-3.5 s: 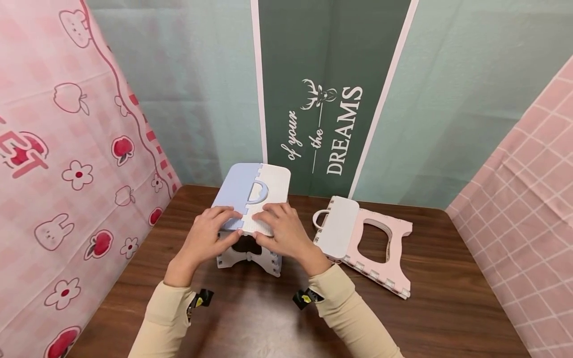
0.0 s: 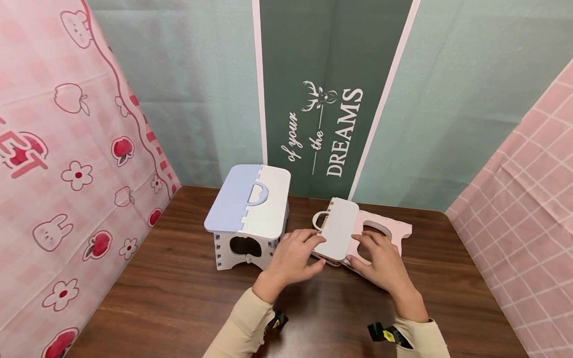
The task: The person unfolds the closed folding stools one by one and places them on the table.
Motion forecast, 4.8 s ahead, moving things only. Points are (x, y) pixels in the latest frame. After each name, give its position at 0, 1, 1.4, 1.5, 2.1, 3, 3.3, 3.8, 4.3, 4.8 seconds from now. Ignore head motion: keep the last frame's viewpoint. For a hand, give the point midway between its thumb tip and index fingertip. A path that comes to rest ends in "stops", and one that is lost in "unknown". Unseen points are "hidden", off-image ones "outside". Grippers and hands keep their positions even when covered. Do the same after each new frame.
right hand: (359, 249) (376, 264) (383, 268) (386, 269) (398, 276) (404, 286) stops

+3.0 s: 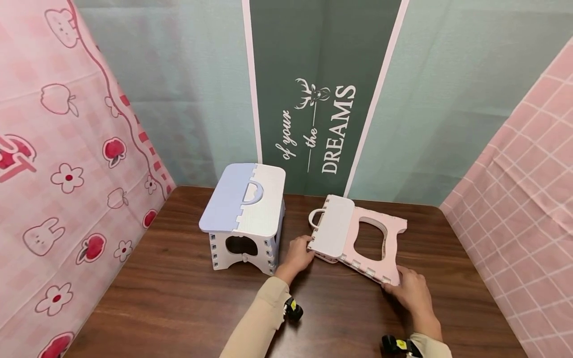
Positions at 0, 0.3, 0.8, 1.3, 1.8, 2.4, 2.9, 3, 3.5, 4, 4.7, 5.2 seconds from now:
pink and white folding stool: (356, 240) (356, 239) (356, 239) (356, 238) (354, 239) (352, 236) (353, 232) (353, 232) (351, 229) (350, 228) (348, 224) (347, 223)
left hand: (319, 247) (318, 247) (318, 249) (318, 249) (320, 253) (319, 249) (324, 243) (325, 241) (325, 236) (329, 233) (332, 231) (335, 229)
right hand: (400, 280) (400, 282) (400, 282) (400, 283) (402, 284) (398, 281) (396, 281) (394, 281) (388, 281) (383, 282) (377, 281) (372, 281)

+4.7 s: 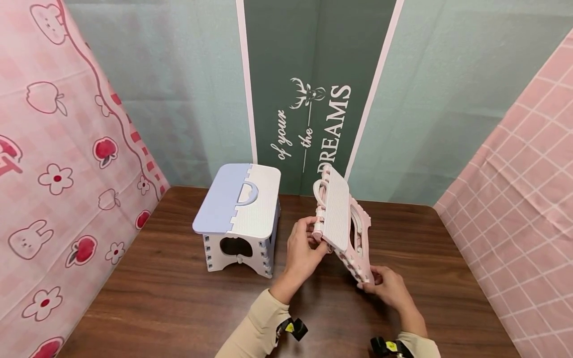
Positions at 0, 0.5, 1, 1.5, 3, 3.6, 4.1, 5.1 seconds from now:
left hand: (328, 232) (330, 230) (335, 230) (340, 228) (350, 225) (361, 226) stops
right hand: (372, 282) (367, 281) (363, 281) (362, 279) (349, 280) (348, 280) (347, 279) (353, 268)

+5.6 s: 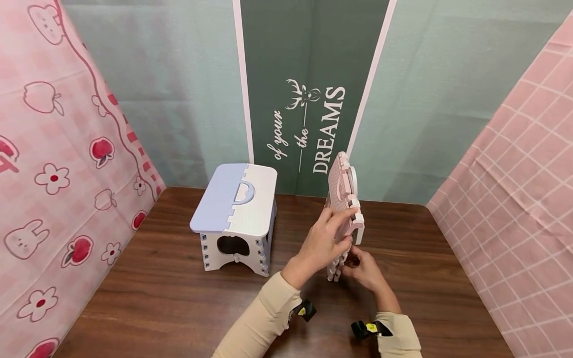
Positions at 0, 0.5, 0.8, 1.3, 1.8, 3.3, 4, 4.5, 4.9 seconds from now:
left hand: (360, 225) (348, 236) (342, 245) (340, 250) (341, 256) (338, 258) (333, 257) (331, 255) (329, 254)
right hand: (350, 267) (349, 266) (348, 265) (348, 265) (347, 264) (357, 265) (362, 263) (367, 262) (371, 263)

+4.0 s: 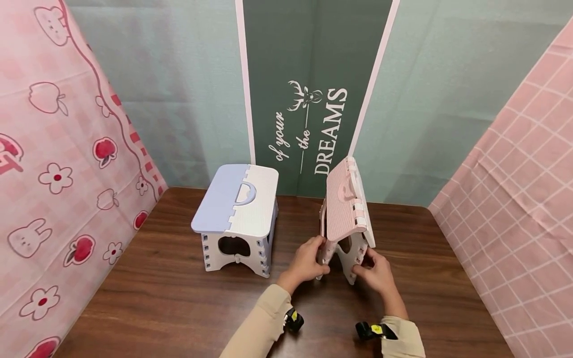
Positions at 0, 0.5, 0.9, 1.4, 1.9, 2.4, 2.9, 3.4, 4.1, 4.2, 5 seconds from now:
left hand: (334, 259) (332, 257) (330, 256) (328, 256) (327, 256) (327, 257) (327, 257) (327, 258) (328, 258) (330, 257) (332, 240)
right hand: (363, 265) (368, 264) (372, 265) (376, 267) (379, 267) (381, 268) (383, 269) (385, 269) (385, 270) (385, 269) (402, 257)

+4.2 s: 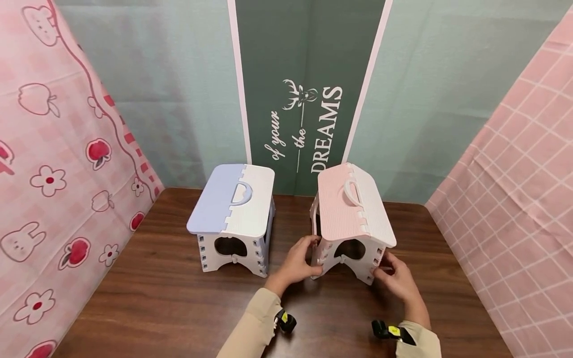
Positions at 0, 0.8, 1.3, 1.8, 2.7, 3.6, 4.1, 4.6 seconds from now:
left hand: (327, 256) (328, 239) (333, 232) (343, 230) (355, 234) stops
right hand: (382, 267) (398, 255) (402, 246) (392, 233) (376, 228) (373, 230) stops

